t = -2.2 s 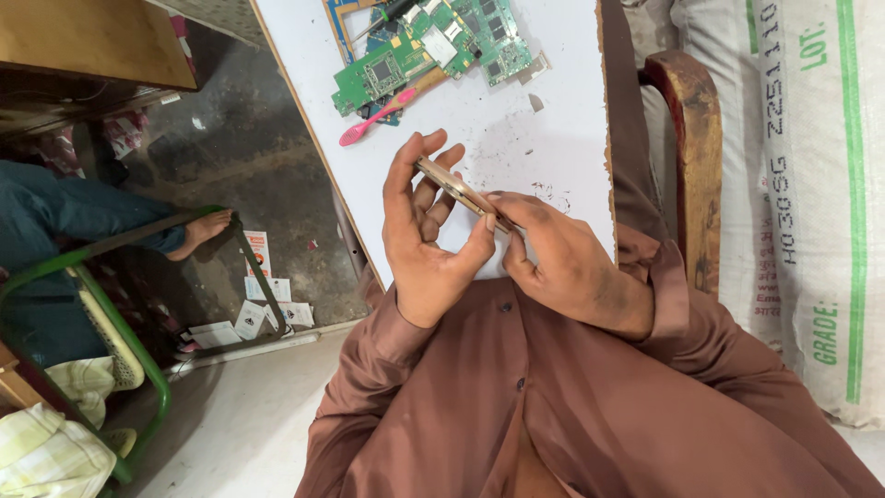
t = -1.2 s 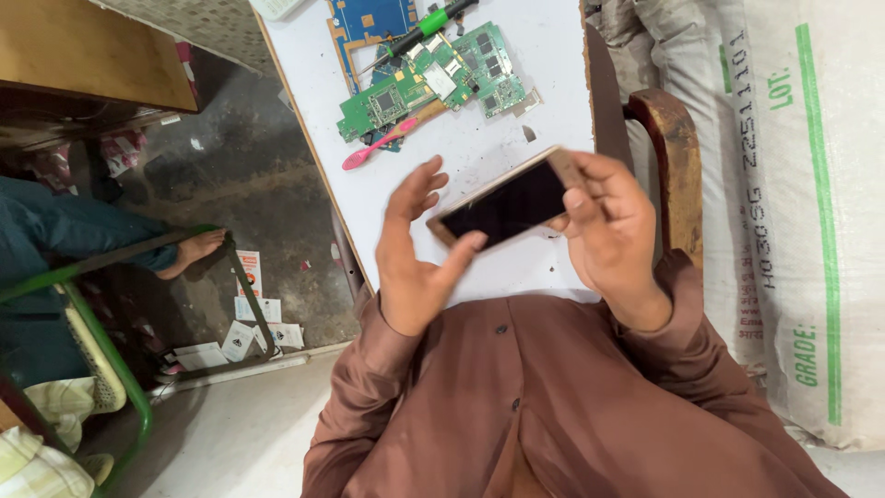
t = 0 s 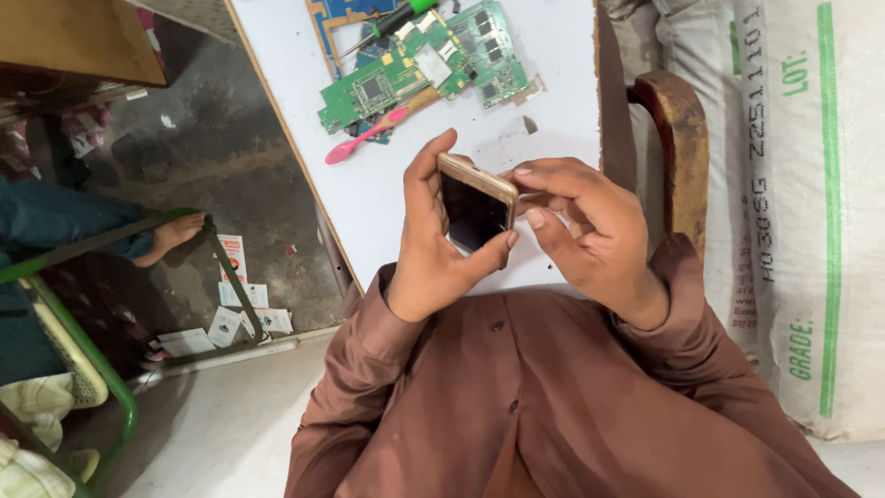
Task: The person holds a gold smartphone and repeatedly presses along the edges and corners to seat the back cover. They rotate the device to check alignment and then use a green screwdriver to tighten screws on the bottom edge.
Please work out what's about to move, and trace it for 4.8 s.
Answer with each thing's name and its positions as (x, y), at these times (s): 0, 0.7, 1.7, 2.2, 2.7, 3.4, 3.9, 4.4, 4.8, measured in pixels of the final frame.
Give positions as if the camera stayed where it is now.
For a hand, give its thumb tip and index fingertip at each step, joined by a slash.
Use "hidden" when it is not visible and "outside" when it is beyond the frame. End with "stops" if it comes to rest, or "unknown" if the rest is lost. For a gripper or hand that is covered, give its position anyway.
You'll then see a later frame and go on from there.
gold smartphone: (477, 206) (499, 212) (492, 205) (488, 200) (489, 198) (496, 173) (486, 152) (443, 177) (440, 172)
left hand: (511, 238)/(444, 137) (521, 230)/(463, 145) (492, 243)/(511, 161) (493, 234)/(516, 163) (489, 231)/(520, 168) (498, 227)/(483, 158) (454, 189)/(438, 126) (458, 218)/(431, 114) (458, 204)/(443, 126)
right hand: (532, 213)/(525, 177) (546, 213)/(530, 182) (546, 176)/(531, 156) (540, 175)/(528, 145) (541, 174)/(530, 147) (559, 162)/(551, 121) (551, 157)/(552, 114) (512, 171)/(501, 136) (508, 166)/(485, 137)

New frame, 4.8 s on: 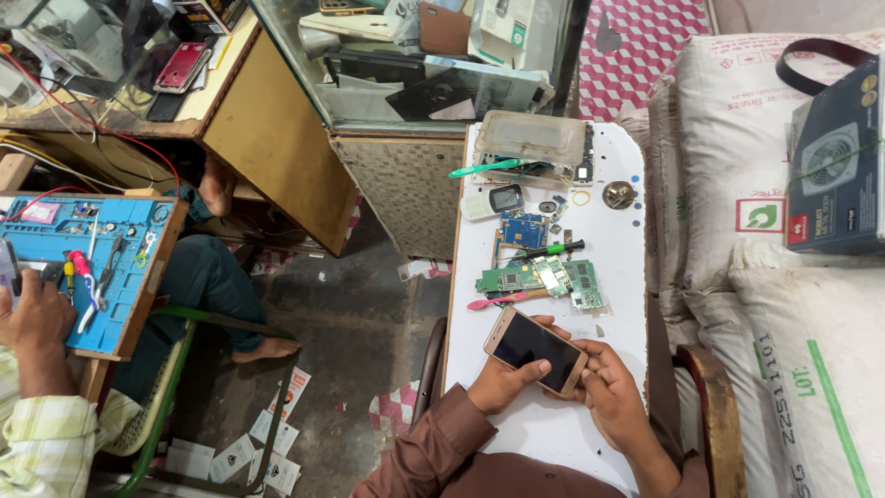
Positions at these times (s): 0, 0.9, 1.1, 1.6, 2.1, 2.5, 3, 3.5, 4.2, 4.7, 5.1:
left hand: (549, 365)/(550, 321) (548, 362)/(551, 328) (547, 361)/(551, 327) (545, 361)/(553, 324) (542, 356)/(551, 321) (536, 349)/(549, 320) (533, 347)/(548, 320) stops

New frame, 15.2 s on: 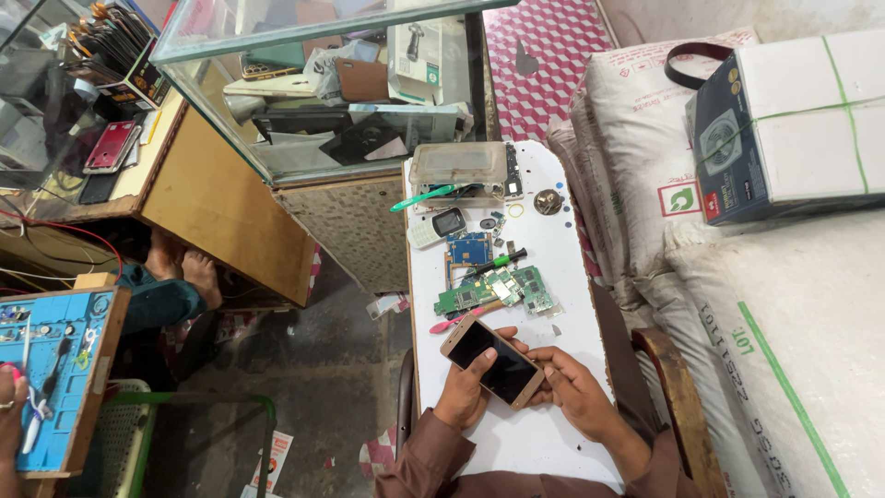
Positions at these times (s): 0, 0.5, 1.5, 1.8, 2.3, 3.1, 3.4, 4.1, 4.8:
gold smartphone: (492, 361) (494, 364) (506, 372) (514, 375) (518, 372) (512, 373) stops
left hand: (495, 351)/(509, 332) (497, 349)/(512, 333) (510, 360)/(513, 344) (516, 375)/(519, 349) (519, 369)/(519, 351) (518, 374)/(518, 346) (516, 372)/(516, 344) (503, 359)/(512, 342) (505, 356)/(511, 340)

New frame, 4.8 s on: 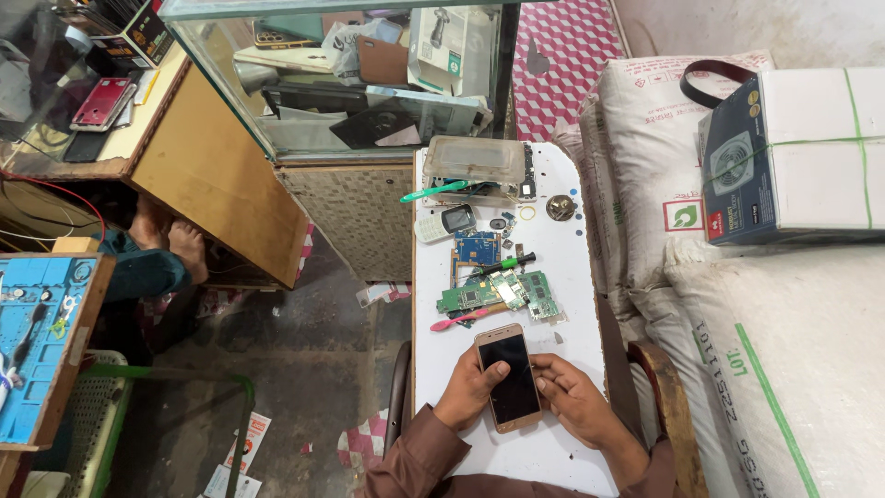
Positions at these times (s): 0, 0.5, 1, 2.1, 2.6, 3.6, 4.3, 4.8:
left hand: (506, 363)/(510, 347) (509, 365)/(512, 349) (507, 365)/(513, 351) (514, 370)/(516, 346) (516, 392)/(498, 342) (519, 380)/(514, 344) (515, 373)/(515, 328) (513, 368)/(514, 331)
right hand: (538, 380)/(522, 365) (539, 379)/(524, 365) (542, 381)/(526, 368) (549, 382)/(537, 367) (551, 397)/(544, 384) (548, 402)/(543, 385) (543, 376)/(539, 351) (542, 380)/(542, 350)

